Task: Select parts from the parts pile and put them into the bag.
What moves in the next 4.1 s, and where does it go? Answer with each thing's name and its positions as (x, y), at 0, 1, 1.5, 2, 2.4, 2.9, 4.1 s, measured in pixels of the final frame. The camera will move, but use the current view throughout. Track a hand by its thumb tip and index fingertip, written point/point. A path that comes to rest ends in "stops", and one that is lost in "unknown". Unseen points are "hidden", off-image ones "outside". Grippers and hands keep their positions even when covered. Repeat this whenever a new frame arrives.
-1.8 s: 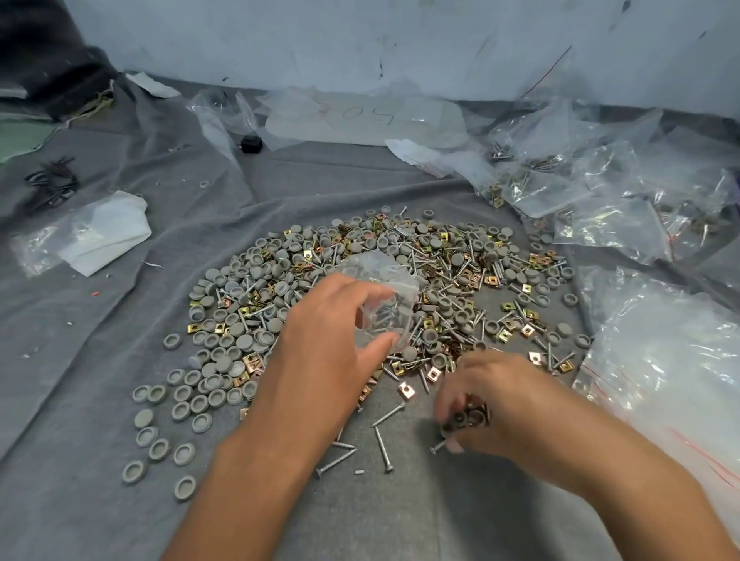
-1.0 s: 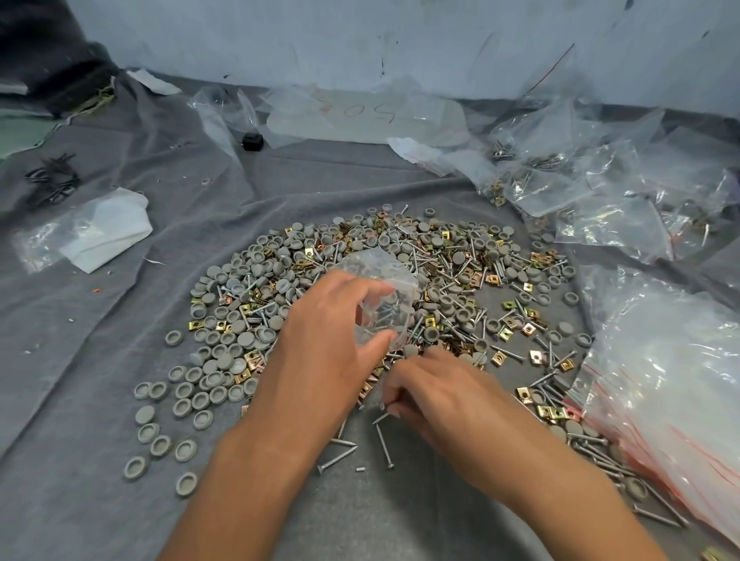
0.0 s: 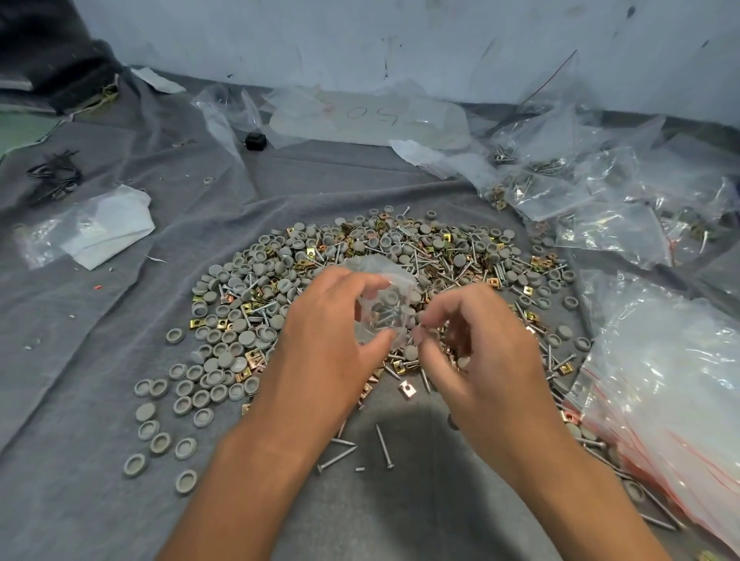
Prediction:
clear zip bag with parts: (385, 301) (377, 298) (374, 295) (347, 245) (365, 285) (380, 294) (382, 295)
silver screw: (384, 446) (402, 356) hidden hidden hidden hidden hidden
left hand: (395, 337)/(392, 284) (392, 336)/(387, 279) (390, 330)/(377, 273) (346, 279)/(330, 219) (361, 307)/(360, 247) (405, 316)/(390, 262) (404, 320)/(394, 263)
right hand: (413, 335)/(418, 329) (401, 364)/(398, 367) (437, 317)/(437, 297) (410, 318)/(410, 306) (414, 317)/(417, 312) (392, 305)/(404, 286) (440, 326)/(430, 313)

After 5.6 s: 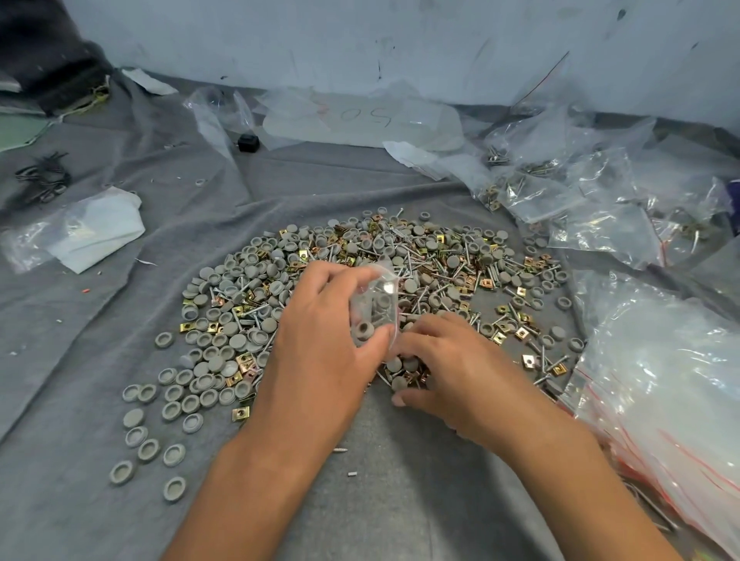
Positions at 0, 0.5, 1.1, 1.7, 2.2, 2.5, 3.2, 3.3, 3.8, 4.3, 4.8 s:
clear zip bag with parts: (375, 305) (375, 304) (378, 309) (346, 286) (358, 295) (360, 297) (291, 346) (267, 327) (355, 317) (363, 324) (371, 337)
left hand: (393, 328)/(378, 272) (389, 329)/(375, 275) (401, 336)/(394, 276) (365, 297)/(354, 244) (379, 331)/(365, 263) (390, 328)/(377, 260) (327, 369)/(310, 292) (309, 323)/(287, 250) (350, 327)/(370, 275) (377, 340)/(382, 279) (387, 361)/(391, 290)
right hand: (382, 400)/(375, 350) (400, 363)/(391, 363) (397, 325)/(397, 308) (365, 375)/(366, 368) (371, 380)/(359, 373) (404, 308)/(413, 299) (418, 352)/(409, 344) (395, 400)/(400, 380) (401, 384)/(400, 383) (383, 404)/(382, 397) (409, 335)/(408, 333)

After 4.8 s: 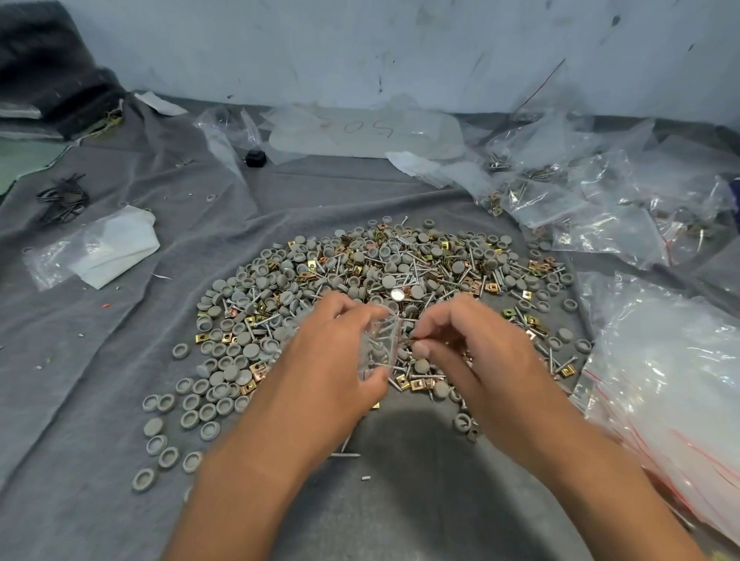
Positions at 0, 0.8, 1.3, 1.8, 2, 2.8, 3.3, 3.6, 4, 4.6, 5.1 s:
clear zip bag with parts: (380, 342) (376, 334) (354, 321) (357, 321) (357, 321) (373, 337) (377, 342) (379, 343) (394, 353) (389, 339) (386, 331)
brass square clip nuts: hidden hidden hidden hidden (380, 385) (402, 324) (397, 330) (399, 340) (409, 357) (391, 325) (385, 317)
left hand: (396, 366)/(399, 297) (395, 356)/(394, 291) (374, 343)/(370, 278) (378, 345)/(372, 278) (381, 347)/(374, 279) (409, 356)/(402, 317) (401, 339)/(394, 336) (396, 343)/(389, 347) (409, 361)/(405, 357) (392, 329)/(388, 349) (377, 313)/(371, 344)
right hand: (417, 340)/(416, 338) (410, 344)/(409, 335) (382, 384)/(383, 376) (382, 385)/(380, 365) (388, 383)/(386, 377) (404, 329)/(405, 330) (402, 339)/(401, 326) (403, 351)/(399, 337) (413, 361)/(404, 353) (409, 327)/(403, 312) (414, 323)/(407, 308)

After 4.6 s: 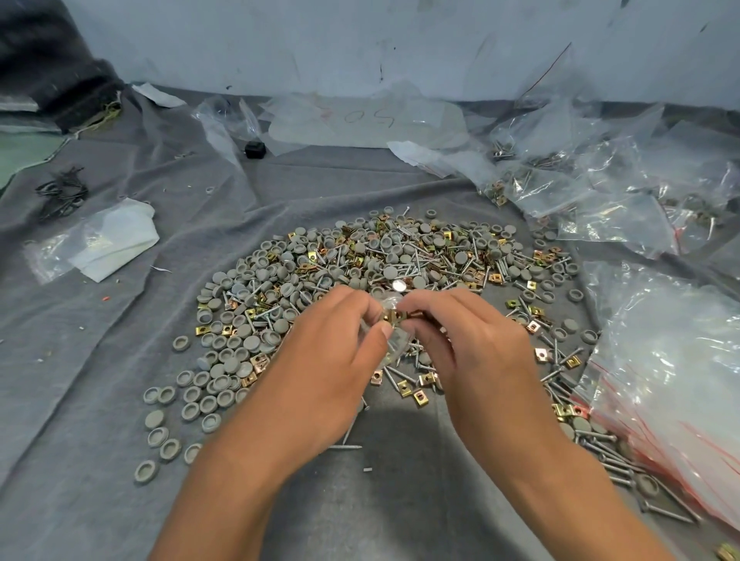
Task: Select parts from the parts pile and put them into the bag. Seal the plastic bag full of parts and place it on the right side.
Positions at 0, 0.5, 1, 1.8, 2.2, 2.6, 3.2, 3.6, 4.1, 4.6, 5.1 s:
clear zip bag with parts: (390, 330) (386, 322) (386, 323) (398, 327) (386, 311) (374, 308) (352, 246) (337, 297) (391, 330) (422, 317) (406, 311)
brass square clip nuts: (392, 316) (385, 307) (383, 304) (393, 304) (416, 285) (385, 298) hidden hidden hidden hidden hidden
left hand: (393, 320)/(389, 340) (377, 303)/(371, 335) (368, 297)/(371, 332) (381, 307)/(381, 338) (377, 307)/(394, 307) (355, 295)/(378, 296) (291, 237)/(273, 196) (303, 246)/(313, 238) (367, 281)/(373, 266) (388, 281)/(356, 258) (370, 267)/(336, 243)
right hand: (411, 318)/(404, 302) (415, 313)/(408, 298) (402, 318)/(400, 286) (408, 299)/(402, 286) (426, 287)/(421, 277) (392, 308)/(394, 286) (425, 280)/(426, 241) (391, 294)/(372, 256) (421, 278)/(414, 276) (478, 257)/(459, 276) (456, 274)/(446, 274)

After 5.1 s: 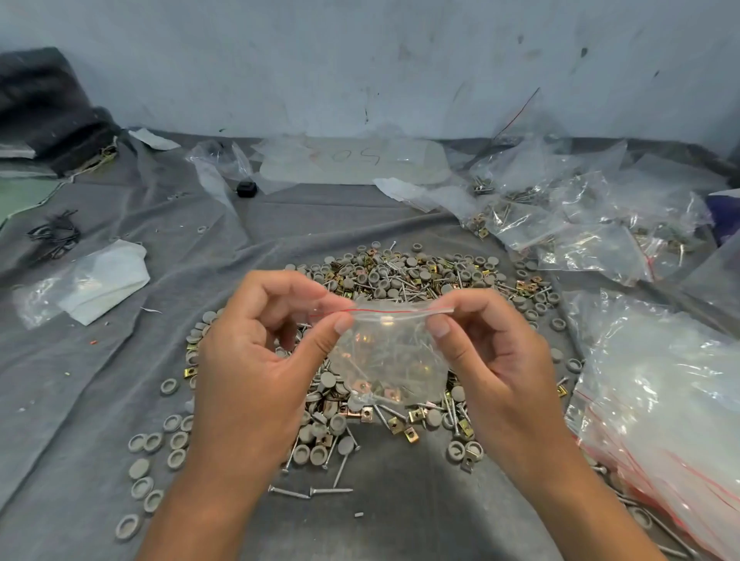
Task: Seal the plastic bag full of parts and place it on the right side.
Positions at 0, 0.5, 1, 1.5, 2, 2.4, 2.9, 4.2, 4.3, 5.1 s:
clear zip bag with parts: (388, 354) (389, 357) (407, 372) (393, 377) (403, 371) (409, 371) (406, 374) (499, 238) (543, 186) (570, 230)
left hand: (352, 312)/(320, 291) (359, 319)/(319, 291) (396, 343)/(354, 300) (393, 344)/(358, 345) (389, 341)/(351, 320) (378, 342)/(327, 316) (390, 349)/(332, 325) (375, 330)/(345, 287) (369, 327)/(342, 285) (388, 332)/(370, 298)
right hand: (435, 316)/(426, 316) (435, 317)/(426, 320) (412, 330)/(406, 338) (402, 341)/(398, 351) (412, 336)/(415, 337) (420, 331)/(421, 330) (412, 344)/(425, 314) (520, 166)/(538, 161) (584, 125)/(605, 117) (682, 427)/(685, 389)

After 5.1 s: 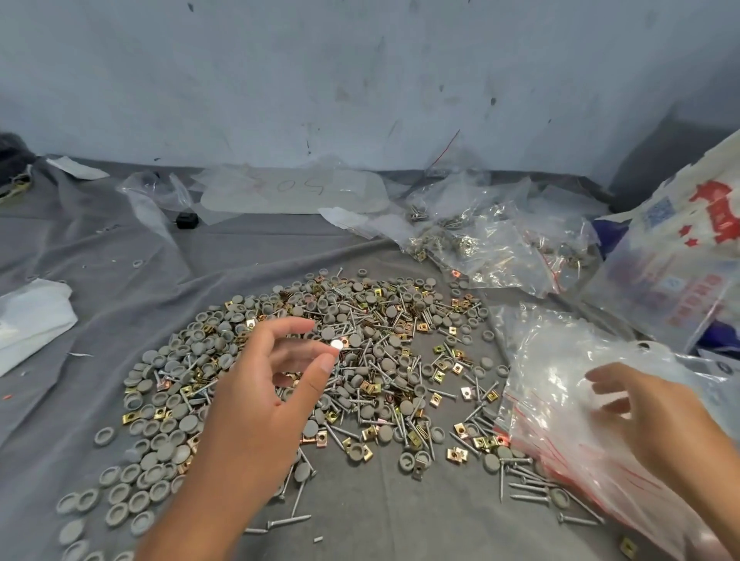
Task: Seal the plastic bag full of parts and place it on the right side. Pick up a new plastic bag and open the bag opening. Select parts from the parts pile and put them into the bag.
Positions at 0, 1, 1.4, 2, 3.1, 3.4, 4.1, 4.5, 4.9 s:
clear zip bag: hidden (414, 351) (388, 363) (330, 325) (290, 354) (292, 354) (306, 367) (281, 347) (272, 339)
left hand: (336, 357)/(319, 327) (379, 391)/(377, 357) (347, 370)/(350, 371) (283, 349)/(297, 348) (302, 374)/(293, 325) (304, 375)/(298, 328) (326, 380)/(322, 339) (304, 375)/(295, 325) (260, 354)/(273, 314)
right hand: (587, 415)/(585, 382) (430, 298)/(437, 283) (421, 315)/(423, 302) (357, 358)/(368, 341) (324, 427)/(313, 410) (317, 421)/(327, 424) (318, 367)/(324, 353) (335, 374)/(334, 363) (295, 449)/(278, 418)

